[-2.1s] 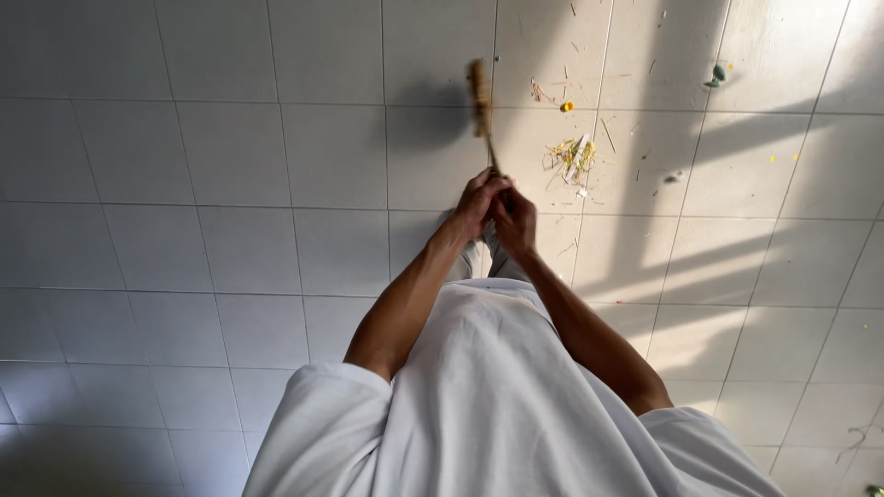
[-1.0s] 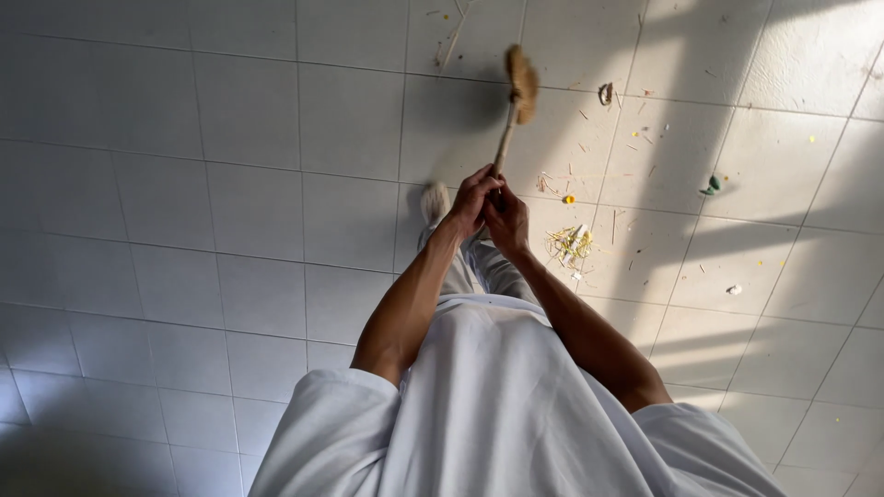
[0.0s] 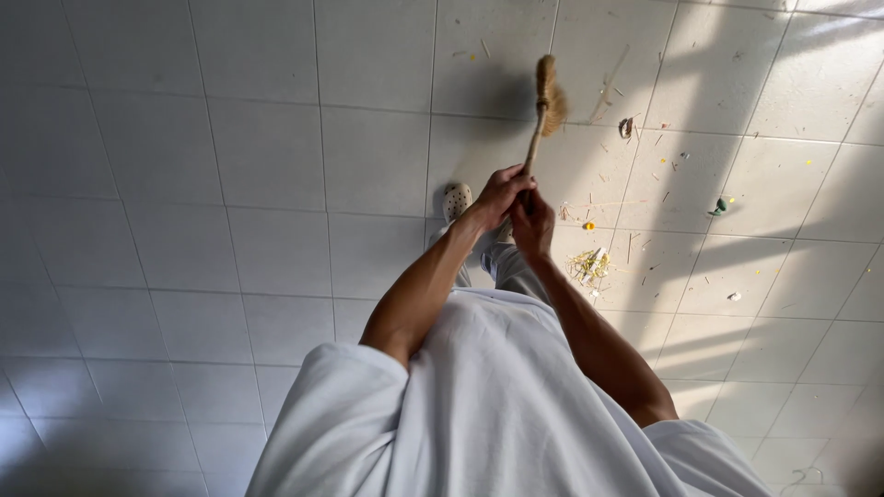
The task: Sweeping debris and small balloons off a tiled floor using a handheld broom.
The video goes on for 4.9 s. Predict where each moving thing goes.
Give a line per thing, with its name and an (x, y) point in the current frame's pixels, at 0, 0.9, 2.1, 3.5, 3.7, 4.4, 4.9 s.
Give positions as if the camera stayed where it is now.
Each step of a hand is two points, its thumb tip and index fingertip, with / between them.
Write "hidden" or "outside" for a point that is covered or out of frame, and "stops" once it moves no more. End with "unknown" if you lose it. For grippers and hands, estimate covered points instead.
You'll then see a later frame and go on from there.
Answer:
straw broom with wooden handle: (543, 106) outside outside outside outside outside outside
thin wooden sticks: (609, 83) (647, 94) (647, 94) (647, 94) (647, 94) (647, 94) hidden
left hand: (533, 185)/(534, 184) (560, 78)/(561, 76) outside outside outside outside outside
right hand: (515, 197)/(519, 187) (551, 82)/(552, 82) outside outside outside outside outside

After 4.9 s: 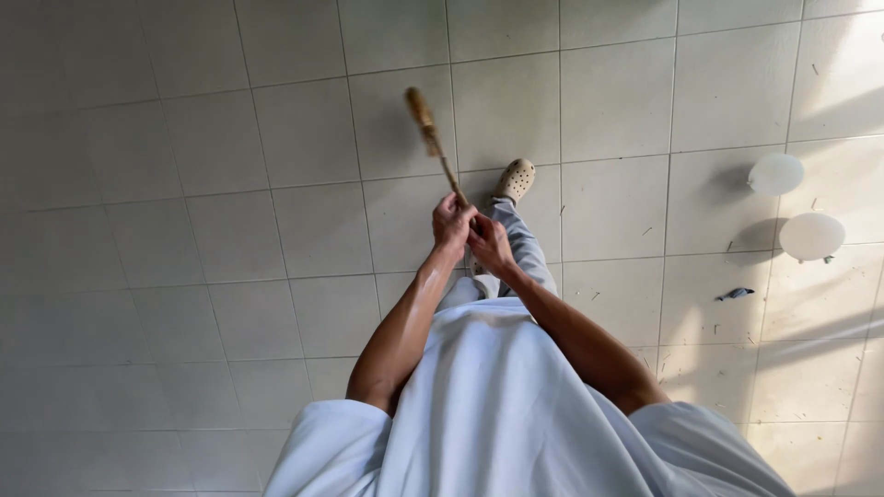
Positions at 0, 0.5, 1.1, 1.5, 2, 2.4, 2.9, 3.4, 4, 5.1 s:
straw broom with wooden handle: (431, 137) (580, 74) outside outside outside (741, 20) (752, 103) (652, 146) (758, 154) (762, 257)
smaller white balloon: (776, 174) (776, 174) (776, 174) (776, 174) (776, 174) (776, 174) (776, 174) (776, 174) (776, 174) (822, 237)
left hand: (473, 207)/(469, 200) (527, 143)/(531, 141) (465, 41)/(460, 45) outside outside (654, 31)/(652, 41) (626, 133)/(617, 138) (644, 84)/(642, 76) (651, 79)/(627, 106) (664, 197)/(648, 201)
right hand: (467, 228)/(469, 226) (505, 158)/(505, 160) (460, 68)/(460, 74) outside outside (671, 13)/(677, 9) (654, 113)/(653, 121) (655, 87)/(654, 88) (633, 122)/(634, 116) (638, 234)/(640, 228)

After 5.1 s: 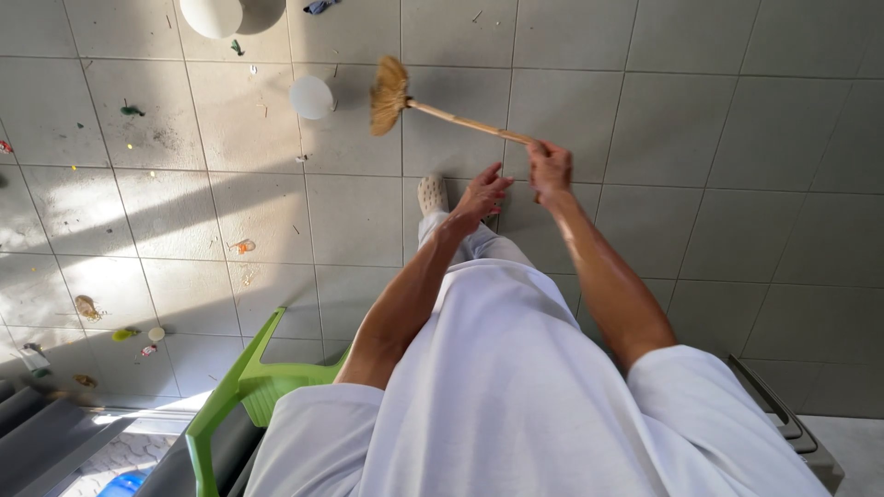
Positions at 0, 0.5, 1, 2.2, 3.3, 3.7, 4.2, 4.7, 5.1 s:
straw broom with wooden handle: (409, 102) outside outside outside outside outside outside outside outside
smaller white balloon: (312, 97) (278, 86) (158, 72) stops
larger white balloon: (211, 11) (211, 11) (211, 11) (211, 11) (211, 11) outside outside outside outside
left hand: (511, 178)/(499, 163) (543, 106)/(533, 93) (465, 45)/(456, 44) outside outside outside outside outside outside
right hand: (532, 142)/(525, 145) (573, 51)/(575, 62) (474, 13)/(474, 15) outside outside outside outside outside outside

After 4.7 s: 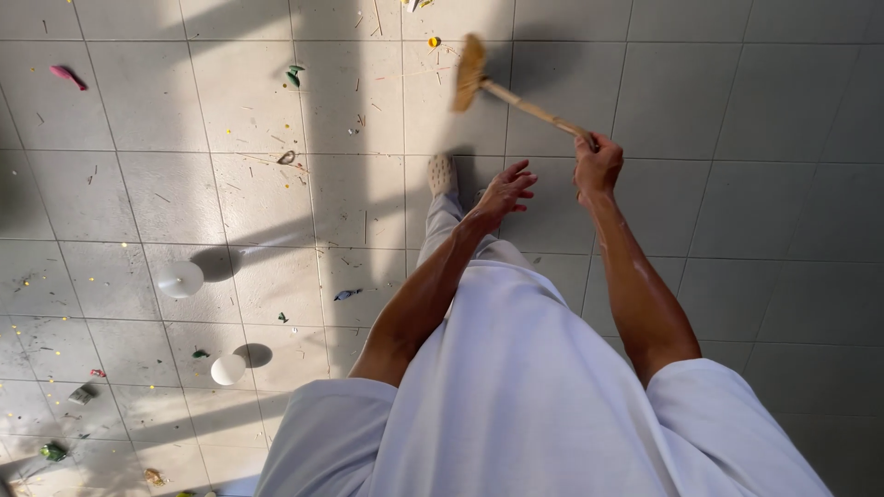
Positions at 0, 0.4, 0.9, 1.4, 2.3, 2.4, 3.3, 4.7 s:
straw broom with wooden handle: (483, 83) (539, 41) (377, 12) outside outside outside outside outside
larger white balloon: (181, 279) (163, 239) (163, 239) (163, 239) (163, 239) (163, 239) (163, 239) hidden
small yellow scrap: (434, 41) (434, 41) (257, 32) (136, 72) stops
left hand: (534, 176)/(526, 161) (500, 136)/(498, 130) (460, 71)/(454, 68) (506, 12)/(501, 16) outside outside outside outside
right hand: (580, 135)/(577, 136) (528, 91)/(528, 94) (476, 41)/(472, 47) outside outside outside outside outside

